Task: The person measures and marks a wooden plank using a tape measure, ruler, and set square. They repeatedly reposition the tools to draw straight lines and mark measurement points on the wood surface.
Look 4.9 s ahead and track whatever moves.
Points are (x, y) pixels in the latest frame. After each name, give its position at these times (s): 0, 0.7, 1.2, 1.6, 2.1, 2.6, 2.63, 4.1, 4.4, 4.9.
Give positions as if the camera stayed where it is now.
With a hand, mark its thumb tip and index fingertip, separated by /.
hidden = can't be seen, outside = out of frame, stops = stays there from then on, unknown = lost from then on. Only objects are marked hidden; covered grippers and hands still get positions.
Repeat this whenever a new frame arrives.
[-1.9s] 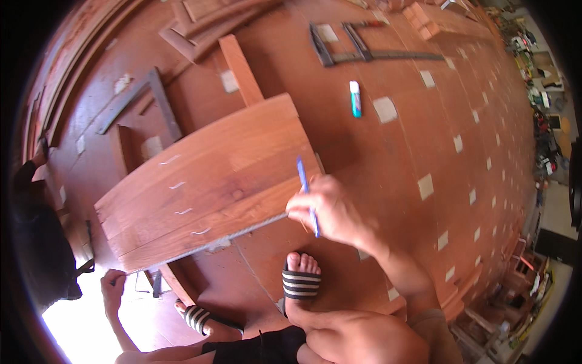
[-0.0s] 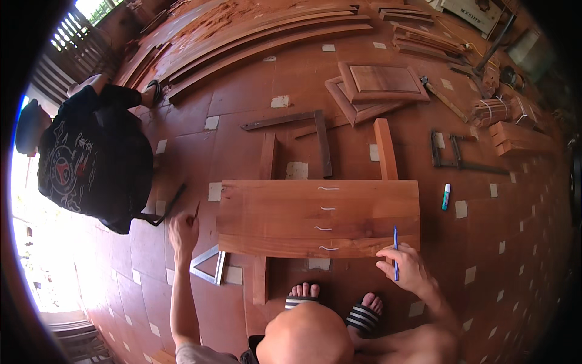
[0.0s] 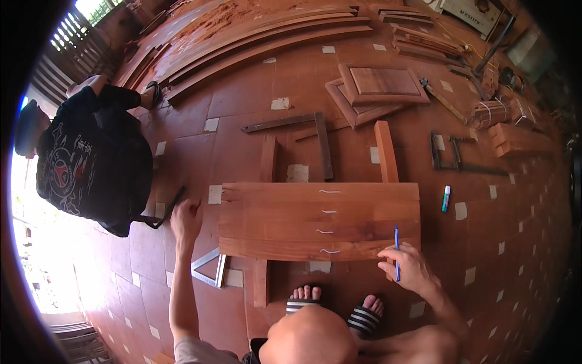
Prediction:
blue pen: (397, 253) (400, 224) (392, 231) (361, 223) (387, 189) (461, 210) (464, 212) (425, 244) (433, 227) (426, 227)
red tape measure: (192, 210) (262, 145) (265, 154) stops
triangular metal set square: (212, 268) (212, 268) (212, 268) (182, 259) (321, 158) (436, 168) (438, 169) (374, 226) (380, 227) (386, 225)
reddish wooden plank with white mark: (321, 250) (321, 250) (321, 250) (321, 250) (321, 250) (317, 244) (316, 243) (352, 219) stops
left hand: (200, 207)/(195, 209) (269, 152)/(263, 143) (209, 238)/(202, 241) (186, 261)/(183, 265) (303, 155)/(318, 153) (291, 254)/(307, 243) (290, 255)/(305, 244) (364, 209)/(364, 197) (364, 215)/(368, 200) (369, 216)/(374, 201)
right hand: (381, 266)/(384, 257) (387, 239)/(388, 229) (381, 245)/(380, 234) (351, 233)/(345, 223) (358, 189)/(363, 177) (455, 192)/(447, 201) (458, 193)/(449, 202) (424, 231)/(415, 227) (433, 221)/(425, 215) (414, 220)/(417, 215)

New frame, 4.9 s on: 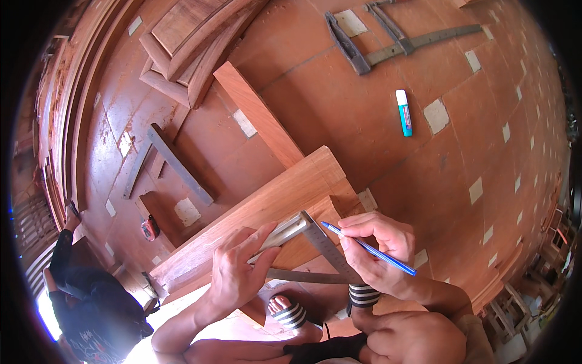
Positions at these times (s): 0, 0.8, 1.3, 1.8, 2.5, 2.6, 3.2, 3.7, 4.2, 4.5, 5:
blue pen: (368, 248) (363, 248) (376, 264) (361, 213) (392, 246) (398, 263) (370, 265) (367, 262) (375, 274) (362, 286) (362, 298)
triangular metal set square: (305, 255) (305, 254) (305, 253) (291, 281) (302, 263) (305, 261) (310, 260) (311, 260) (311, 262) (309, 289) (314, 333)
reddish wooden plank with white mark: (264, 259) (264, 259) (264, 259) (253, 264) (261, 261) (265, 261) (265, 261) (265, 261) (265, 261) (251, 268) (245, 285)
left hand: (275, 252)/(272, 224) (274, 253)/(273, 225) (273, 245)/(269, 220) (256, 265)/(256, 238) (270, 250)/(272, 224) (272, 253)/(274, 226) (278, 256)/(279, 228) (277, 257)/(280, 228) (277, 248)/(279, 220) (275, 284)/(273, 255) (281, 316)/(279, 293)
right hand: (343, 241)/(346, 231) (339, 239)/(339, 231) (355, 255)/(354, 250) (334, 241)/(350, 213) (372, 226)/(359, 214) (375, 241)/(359, 226) (346, 254)/(346, 241) (345, 250)/(344, 239) (354, 270)/(353, 264) (339, 279)/(338, 282) (327, 303)/(326, 297)

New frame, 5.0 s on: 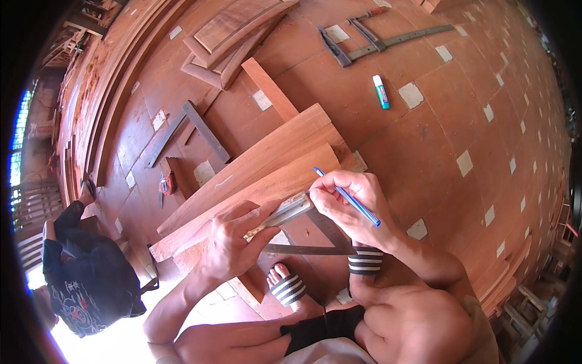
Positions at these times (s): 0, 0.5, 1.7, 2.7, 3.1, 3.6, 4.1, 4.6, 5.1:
blue pen: (346, 196) (348, 203) (349, 201) (420, 180) (448, 171) (462, 156) (444, 163) (359, 184) (329, 184)
triangular metal set square: (302, 229) (296, 226) (299, 231) (347, 141) (381, 121) (404, 99) (381, 117) (294, 166) (274, 166)
reddish wooden plank with white mark: (246, 200) (245, 200) (242, 203) (246, 207) (243, 191) (196, 207) (235, 200) (246, 169) (246, 169)
left hand: (274, 233)/(275, 203) (263, 231)/(261, 198) (266, 237)/(267, 202) (238, 239)/(226, 200) (225, 237)/(207, 220) (134, 199)/(149, 191) (192, 218)/(215, 227) (219, 175)/(214, 160) (258, 154)/(256, 137)
right hand: (314, 195)/(314, 199) (315, 204)/(316, 205) (314, 201)/(316, 205) (401, 148)/(391, 164) (433, 136)/(419, 149) (444, 120)/(432, 129) (429, 129)/(418, 144) (339, 169)/(335, 177) (314, 175)/(312, 167)

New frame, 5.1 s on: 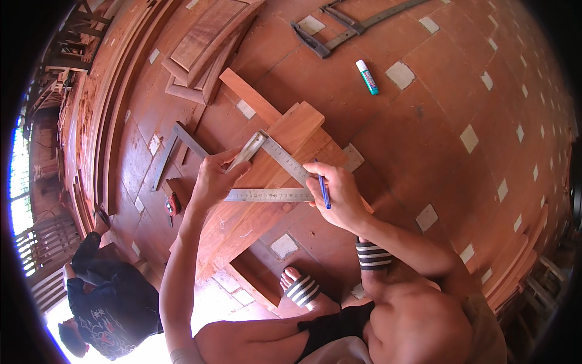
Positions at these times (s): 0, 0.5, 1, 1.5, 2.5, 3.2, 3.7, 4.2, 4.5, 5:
blue pen: (323, 186) (333, 183) (333, 182) (333, 181) (315, 138) (339, 120) (290, 121) (297, 145) (303, 137) (348, 141)
triangular metal set square: (266, 175) (271, 172) (271, 170) (270, 171) (276, 172) (276, 175) (207, 148) (229, 175) (247, 181) (244, 178)
reddish wooden plank with white mark: (238, 182) (238, 182) (238, 182) (238, 182) (238, 182) (238, 182) (227, 194) (242, 206) stops
left hand: (248, 166)/(244, 148) (249, 163)/(244, 148) (250, 163)/(244, 146) (250, 163)/(245, 146) (253, 162)/(245, 146) (253, 164)/(246, 148) (170, 163)/(183, 159) (245, 216)/(234, 198) (268, 216)/(261, 199) (267, 215)/(260, 197)
right hand: (306, 179)/(303, 170) (311, 175)/(313, 169) (313, 173)/(313, 165) (316, 174)/(315, 169) (296, 142)/(298, 139) (307, 130)/(302, 119) (299, 144)/(277, 121) (297, 157)/(285, 146) (301, 145)/(291, 138) (329, 140)/(329, 135)

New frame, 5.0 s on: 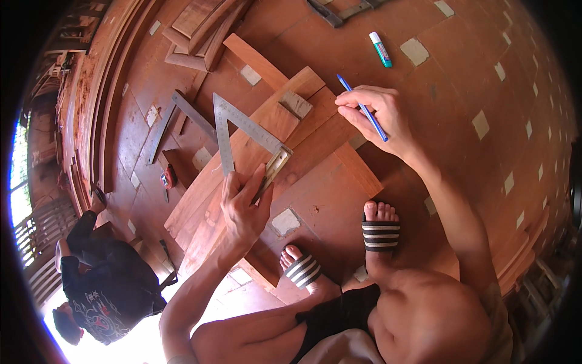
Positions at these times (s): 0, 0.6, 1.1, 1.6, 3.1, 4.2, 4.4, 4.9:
blue pen: (362, 108) (367, 111) (299, 121) (288, 124) (226, 159) (484, 111) (491, 114) (277, 138)
triangular metal set square: (246, 146) (249, 144) (248, 144) (248, 143) (140, 172) (114, 155) (115, 163) (139, 173)
reddish wooden plank with white mark: (239, 180) (239, 180) (239, 180) (239, 180) (240, 175) (479, 99) (480, 102) (485, 100)
left hand: (269, 187)/(262, 167) (270, 186)/(263, 166) (272, 186)/(266, 165) (272, 186)/(266, 165) (162, 199)/(147, 186) (120, 166)/(122, 151) (120, 176)/(119, 161) (131, 163)/(127, 149)
right hand: (341, 106)/(342, 102) (346, 104)/(338, 92) (276, 125)/(277, 121) (271, 128)/(271, 123) (249, 191)/(231, 165) (468, 102)/(472, 104) (477, 107)/(484, 112) (268, 161)/(257, 132)

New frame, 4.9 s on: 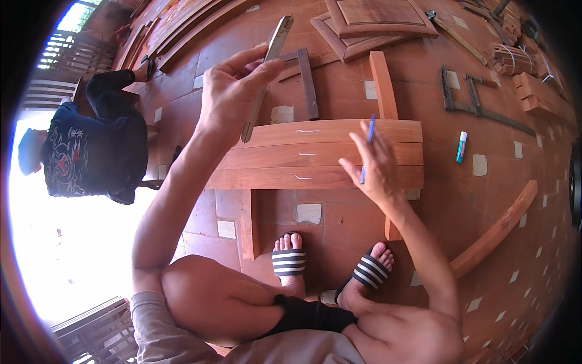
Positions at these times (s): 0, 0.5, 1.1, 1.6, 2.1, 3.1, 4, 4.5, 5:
blue pen: (367, 149) (355, 174) (355, 190) (343, 137) (427, 137) (455, 174) (449, 165) (429, 149) (436, 164)
triangular metal set square: (268, 77) (260, 84) (258, 76) (250, 57) (329, 86) (380, 131) (382, 131) stops
reddish wooden plank with white mark: (307, 178) (309, 187) (309, 198) (302, 149) (331, 143) (334, 147) stops
left hand: (277, 65)/(272, 52) (270, 70)/(266, 59) (267, 82)/(264, 66) (253, 74)/(248, 56) (313, 127)/(318, 103) (361, 167)/(376, 153) (362, 168)/(376, 152) stops
right hand: (346, 159)/(358, 133) (331, 187)/(343, 160) (336, 211)/(341, 182) (323, 164)/(331, 134) (416, 157)/(419, 132) (440, 166)/(446, 159) (447, 147)/(433, 141) (421, 140)/(418, 136) (426, 154)/(423, 155)

